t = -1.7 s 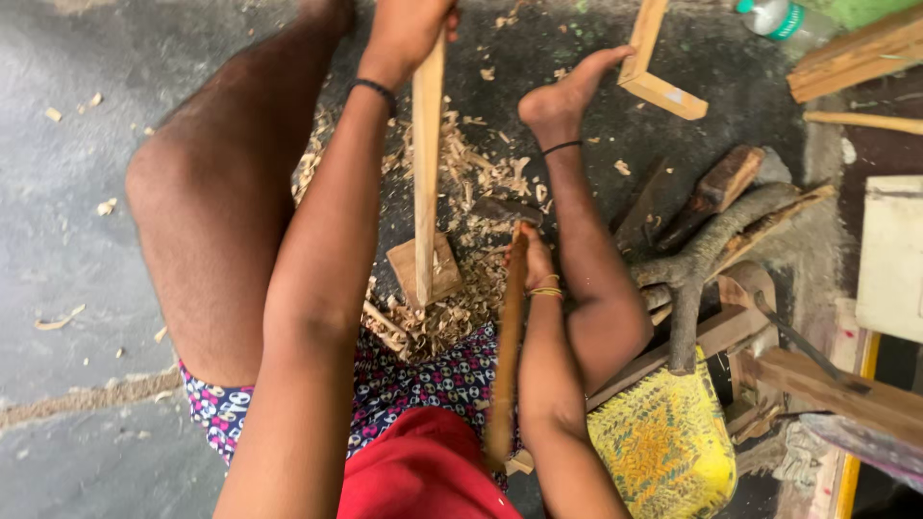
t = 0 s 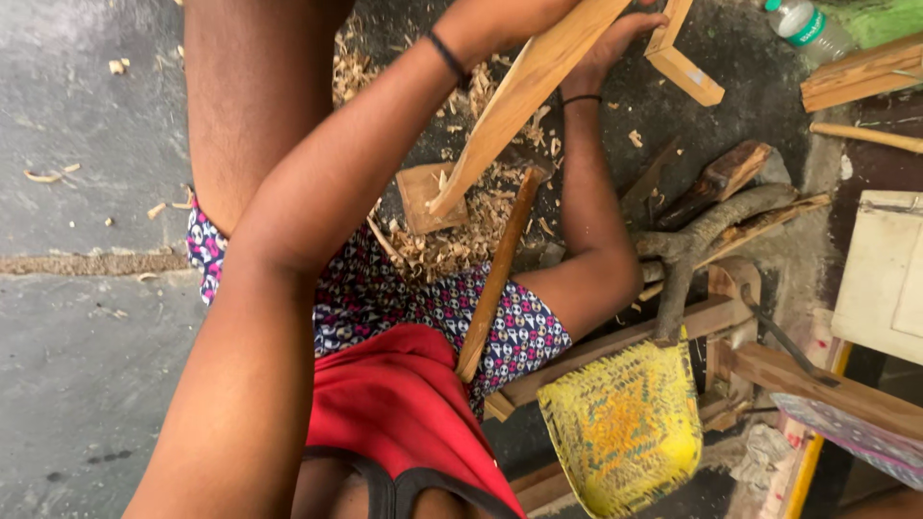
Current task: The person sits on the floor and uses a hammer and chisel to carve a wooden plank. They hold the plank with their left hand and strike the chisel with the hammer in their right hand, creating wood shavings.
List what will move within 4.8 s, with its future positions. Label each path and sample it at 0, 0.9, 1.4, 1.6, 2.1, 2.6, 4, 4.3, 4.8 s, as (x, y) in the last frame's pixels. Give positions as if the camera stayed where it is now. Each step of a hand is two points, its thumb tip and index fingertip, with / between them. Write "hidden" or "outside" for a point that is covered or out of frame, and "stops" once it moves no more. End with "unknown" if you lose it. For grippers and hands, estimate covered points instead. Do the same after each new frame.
long tapered wooden plank: (537, 72) (500, 45) outside outside outside outside outside outside outside
wooden-handled adze hammer: (505, 257) (505, 257) (505, 257) (505, 257) (505, 257) (502, 276) (519, 254) (573, 236) (680, 213)
small square wooden block: (431, 198) (431, 198) (449, 214) (454, 198) (450, 171) stops
left hand: outside/(582, 1) outside outside outside outside outside outside outside outside
right hand: outside outside (470, 206)/(478, 179) (461, 208)/(466, 182) (450, 208)/(478, 165) (497, 200)/(518, 192) (525, 192)/(523, 197) (578, 177)/(599, 164) (658, 192)/(762, 121)

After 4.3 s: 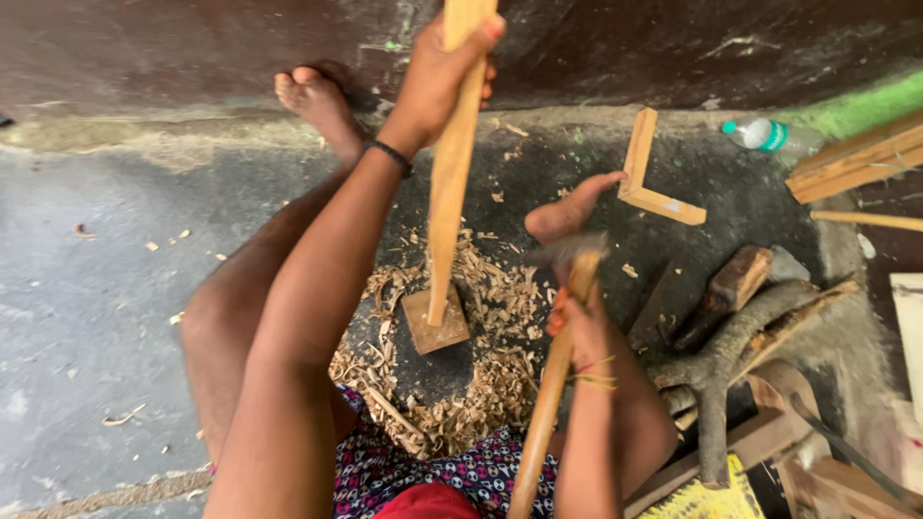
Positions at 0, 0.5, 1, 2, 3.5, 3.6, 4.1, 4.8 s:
long tapered wooden plank: (457, 130) (449, 140) (454, 139) (454, 139) (454, 142) (457, 148) (457, 148) (458, 156)
wooden-handled adze hammer: (560, 353) (593, 315) (531, 299) (607, 299) (545, 315) (473, 329) (611, 294) (545, 300)
left hand: (496, 25)/(488, 29) (506, 52)/(493, 57) (511, 43)/(504, 32) (508, 40)/(493, 51) (508, 30)/(504, 30) (516, 36)/(496, 18) (509, 47)/(487, 26) (506, 61)/(497, 50)
right hand: (554, 299)/(571, 284) (585, 303)/(647, 232) (537, 275)/(582, 208) (601, 274)/(695, 223) (554, 280)/(629, 216) (488, 286)/(515, 229) (600, 263)/(706, 194) (546, 270)/(612, 200)

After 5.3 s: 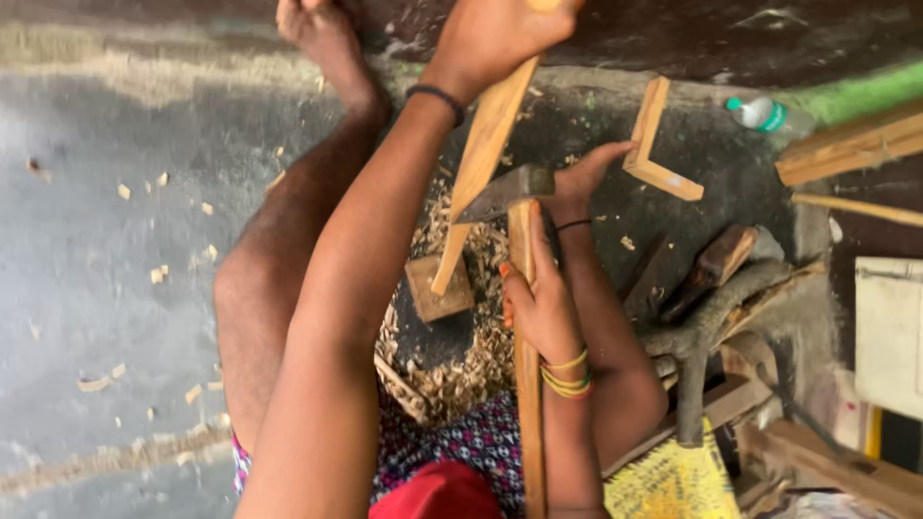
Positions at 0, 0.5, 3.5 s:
wooden-handled adze hammer: (526, 320) (595, 310) (546, 338)
right hand: (508, 283)/(537, 218) (573, 272)/(634, 203) (533, 312)/(576, 256)

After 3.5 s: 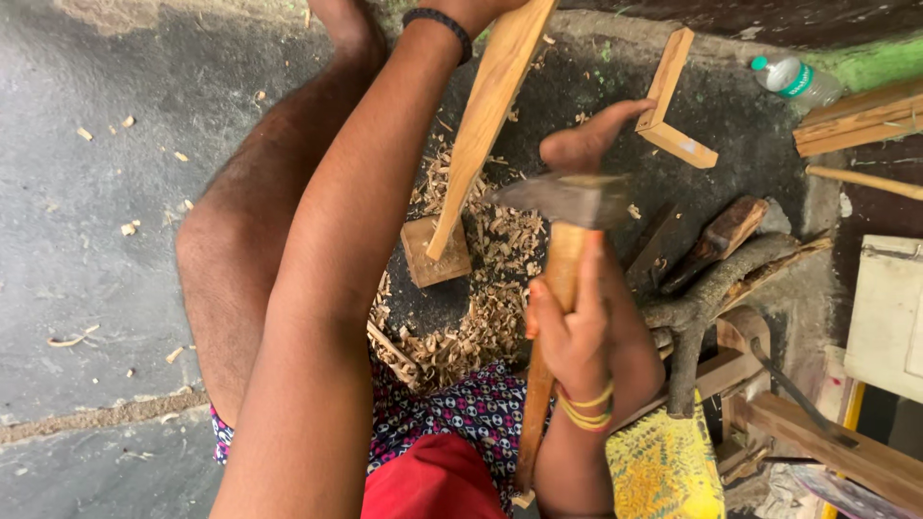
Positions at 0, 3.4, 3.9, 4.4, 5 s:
long tapered wooden plank: hidden (518, 87) (512, 79) (507, 72) (518, 65)
wooden-handled adze hammer: (552, 317) (546, 293) (607, 284) (626, 293) (536, 301)
right hand: (540, 289)/(591, 234) (529, 250)/(561, 182) (599, 246)/(676, 181) (616, 243)/(702, 180) (520, 262)/(558, 202)

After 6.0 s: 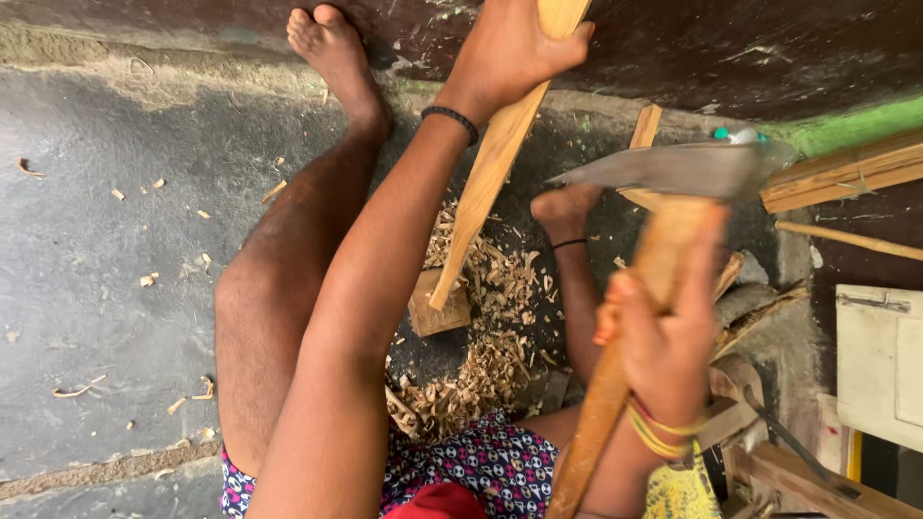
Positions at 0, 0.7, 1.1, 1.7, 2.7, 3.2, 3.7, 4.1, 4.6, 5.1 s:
wooden-handled adze hammer: (637, 317) (616, 322) (519, 343) (567, 329) (506, 359) (603, 325) (590, 318) (556, 331) (652, 301) (530, 344)
left hand: (586, 32)/(554, 8) (574, 26)/(542, 9) (599, 32)/(570, 11) (590, 29)/(561, 7) (592, 24)/(581, 13) (591, 23)/(576, 22) (587, 21)/(574, 7) stops
right hand: (618, 280)/(701, 216) (604, 279)/(675, 220) (506, 298)/(534, 238) (544, 289)/(594, 226) (488, 322)/(507, 266) (581, 283)/(639, 222) (575, 274)/(634, 217) (558, 291)/(620, 229) (630, 261)/(735, 193) (516, 297)/(547, 234)

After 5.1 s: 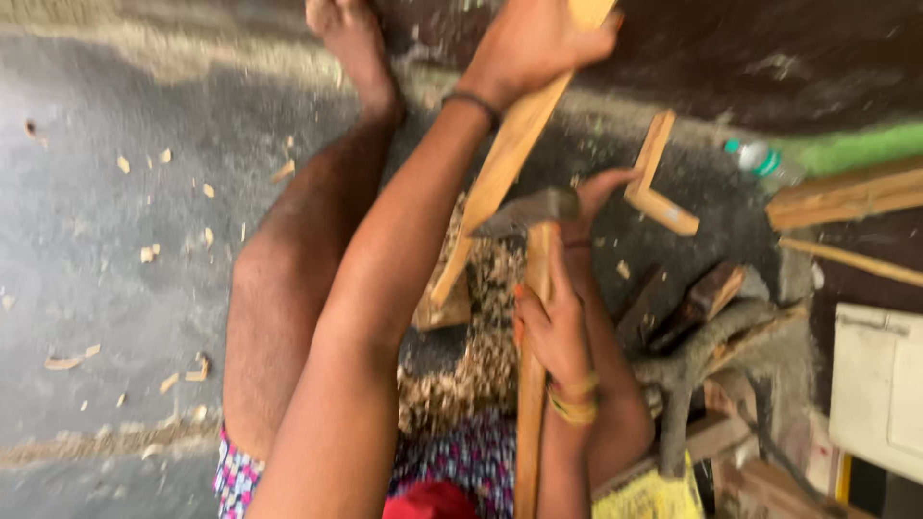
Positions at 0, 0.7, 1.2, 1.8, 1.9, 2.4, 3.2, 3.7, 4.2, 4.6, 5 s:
long tapered wooden plank: (518, 121) (521, 115) (521, 125) (521, 127) (515, 125) (520, 127) (511, 130) (517, 131) (515, 142) (523, 145) (513, 131)
wooden-handled adze hammer: (535, 334) (528, 323) (632, 326) (502, 346) (498, 344) (519, 341) (525, 328) (552, 325) (629, 313) (525, 337) (650, 312)
right hand: (524, 288)/(558, 227) (514, 284)/(547, 222) (611, 289)/(689, 237) (484, 306)/(509, 248) (482, 305)/(508, 246) (500, 298)/(532, 243) (507, 291)/(535, 231) (547, 295)/(600, 243) (602, 270)/(667, 216) (509, 289)/(538, 230) (625, 274)/(721, 218)

